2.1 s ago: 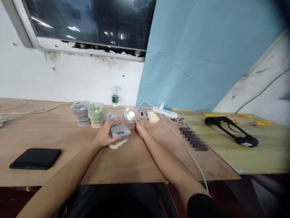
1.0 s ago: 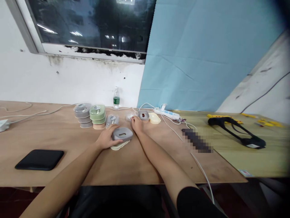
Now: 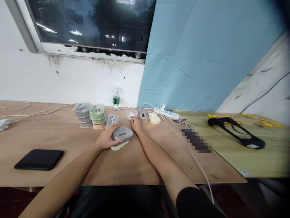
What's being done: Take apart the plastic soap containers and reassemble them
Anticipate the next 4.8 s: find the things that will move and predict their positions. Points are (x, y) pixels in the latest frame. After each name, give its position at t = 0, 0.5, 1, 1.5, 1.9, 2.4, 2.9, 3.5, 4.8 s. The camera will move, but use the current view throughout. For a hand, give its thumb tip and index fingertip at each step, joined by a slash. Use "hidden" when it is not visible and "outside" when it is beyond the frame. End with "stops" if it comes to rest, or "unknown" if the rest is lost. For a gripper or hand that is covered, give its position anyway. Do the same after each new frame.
gray soap container body: (122, 134) (122, 134) (122, 134) (122, 134) (117, 126) (121, 125) (150, 109) (143, 113) (143, 113)
left hand: (122, 141)/(120, 127) (122, 141)/(120, 127) (121, 140)/(120, 127) (121, 140)/(120, 127) (115, 130)/(113, 123) (111, 129)/(112, 124) (115, 131)/(115, 126) (115, 131)/(116, 127) (115, 132)/(117, 128)
right hand: (132, 120)/(131, 118) (132, 121)/(131, 115) (131, 121)/(133, 116) (131, 121)/(132, 117) (132, 122)/(131, 117) (131, 122)/(130, 119) (152, 116)/(156, 115) (147, 117)/(150, 113) (141, 119)/(149, 113)

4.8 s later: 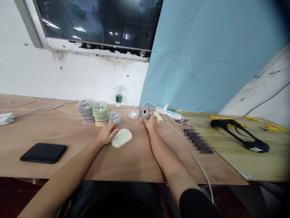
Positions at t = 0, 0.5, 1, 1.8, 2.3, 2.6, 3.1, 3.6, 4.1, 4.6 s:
cream soap container base: (121, 138) (121, 138) (122, 137) (124, 130) (149, 120) (158, 116) stops
left hand: (118, 129)/(119, 126) (118, 130)/(119, 126) (121, 133)/(121, 127) stops

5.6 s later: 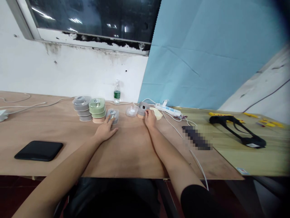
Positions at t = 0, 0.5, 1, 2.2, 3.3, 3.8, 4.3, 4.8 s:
clear plastic lid: (113, 113) (113, 113) (113, 114) (118, 124) (118, 115) (115, 113) (129, 110) (130, 109)
gray soap container body: (113, 116) (113, 116) (113, 117) (121, 129) (121, 128) (118, 129) stops
left hand: (118, 129)/(115, 118) (117, 129)/(115, 120) (117, 130)/(116, 122) (118, 128)/(116, 121) (119, 132)/(118, 121) (115, 125)/(112, 128) (116, 127)/(115, 123) (116, 128)/(115, 124)
right hand: (146, 112)/(146, 111) (146, 112)/(145, 110) (147, 112)/(145, 110) (122, 137)/(123, 122) (130, 117)/(129, 116) (125, 119)/(122, 118) (130, 114)/(131, 114) (132, 114)/(131, 112)

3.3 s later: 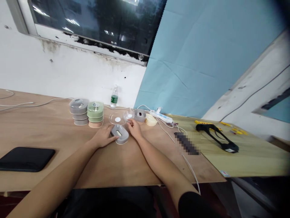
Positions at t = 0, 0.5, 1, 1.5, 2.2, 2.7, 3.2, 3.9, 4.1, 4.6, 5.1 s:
clear plastic lid: (117, 119) (113, 117) (127, 115) (129, 114) (130, 114) (134, 114) stops
gray soap container body: (120, 133) (116, 133) (116, 135) (117, 135) (117, 135) (118, 135) (121, 130) (123, 117) (139, 110) (144, 113) (143, 111)
cream soap container base: (121, 142) (116, 142) (116, 144) (117, 144) (117, 143) (117, 143) (119, 139) (122, 139) (120, 136) stops
left hand: (118, 137)/(116, 126) (114, 130)/(110, 133) (115, 132)/(113, 128) (115, 133)/(113, 129) (116, 134)/(114, 128) (116, 145)/(115, 125) (117, 143)/(115, 120) (125, 130)/(122, 125) (122, 135)/(120, 128) (122, 137)/(120, 132) (121, 138)/(120, 133)
right hand: (128, 122)/(128, 121) (122, 124)/(119, 123) (128, 119)/(128, 119) (129, 119)/(128, 117) (130, 119)/(128, 116) (124, 134)/(124, 123) (125, 134)/(124, 128) (126, 130)/(123, 129) (138, 122)/(137, 119) (146, 119)/(146, 114) (143, 120)/(145, 113)

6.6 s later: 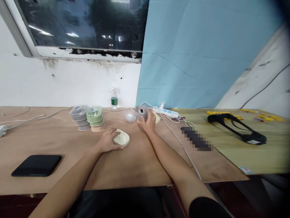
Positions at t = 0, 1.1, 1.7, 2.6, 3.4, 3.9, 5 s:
cream soap container base: (121, 138) (148, 111) hidden (154, 114) (154, 114) hidden (154, 115)
clear plastic lid: (94, 111) (94, 111) (94, 111) (94, 111) (94, 112) (96, 112) (121, 129)
green soap container body: (94, 115) (94, 115) (94, 115) (94, 115) (95, 115) (97, 115) (122, 132)
left hand: (122, 147)/(121, 133) (117, 133)/(117, 131) (118, 135)/(118, 133) (116, 133)/(116, 128) (101, 121)/(90, 111) (100, 122)/(92, 113) (121, 141)/(119, 126)
right hand: (142, 117)/(146, 110) (159, 114)/(156, 114) unknown

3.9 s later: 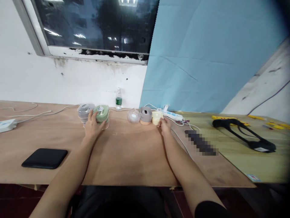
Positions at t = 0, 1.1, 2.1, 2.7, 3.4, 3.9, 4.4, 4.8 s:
clear plastic lid: (101, 110) (126, 128) (122, 128) (132, 116) stops
green soap container body: (102, 114) (126, 131) (122, 131) (122, 132) (122, 132) (122, 131) (121, 130) (122, 129)
left hand: (105, 121)/(97, 112) (124, 140)/(123, 126) (121, 137)/(117, 120) (121, 137)/(119, 123) (121, 137)/(120, 124) (121, 135)/(119, 124) (121, 136)/(119, 122) (121, 136)/(117, 121)

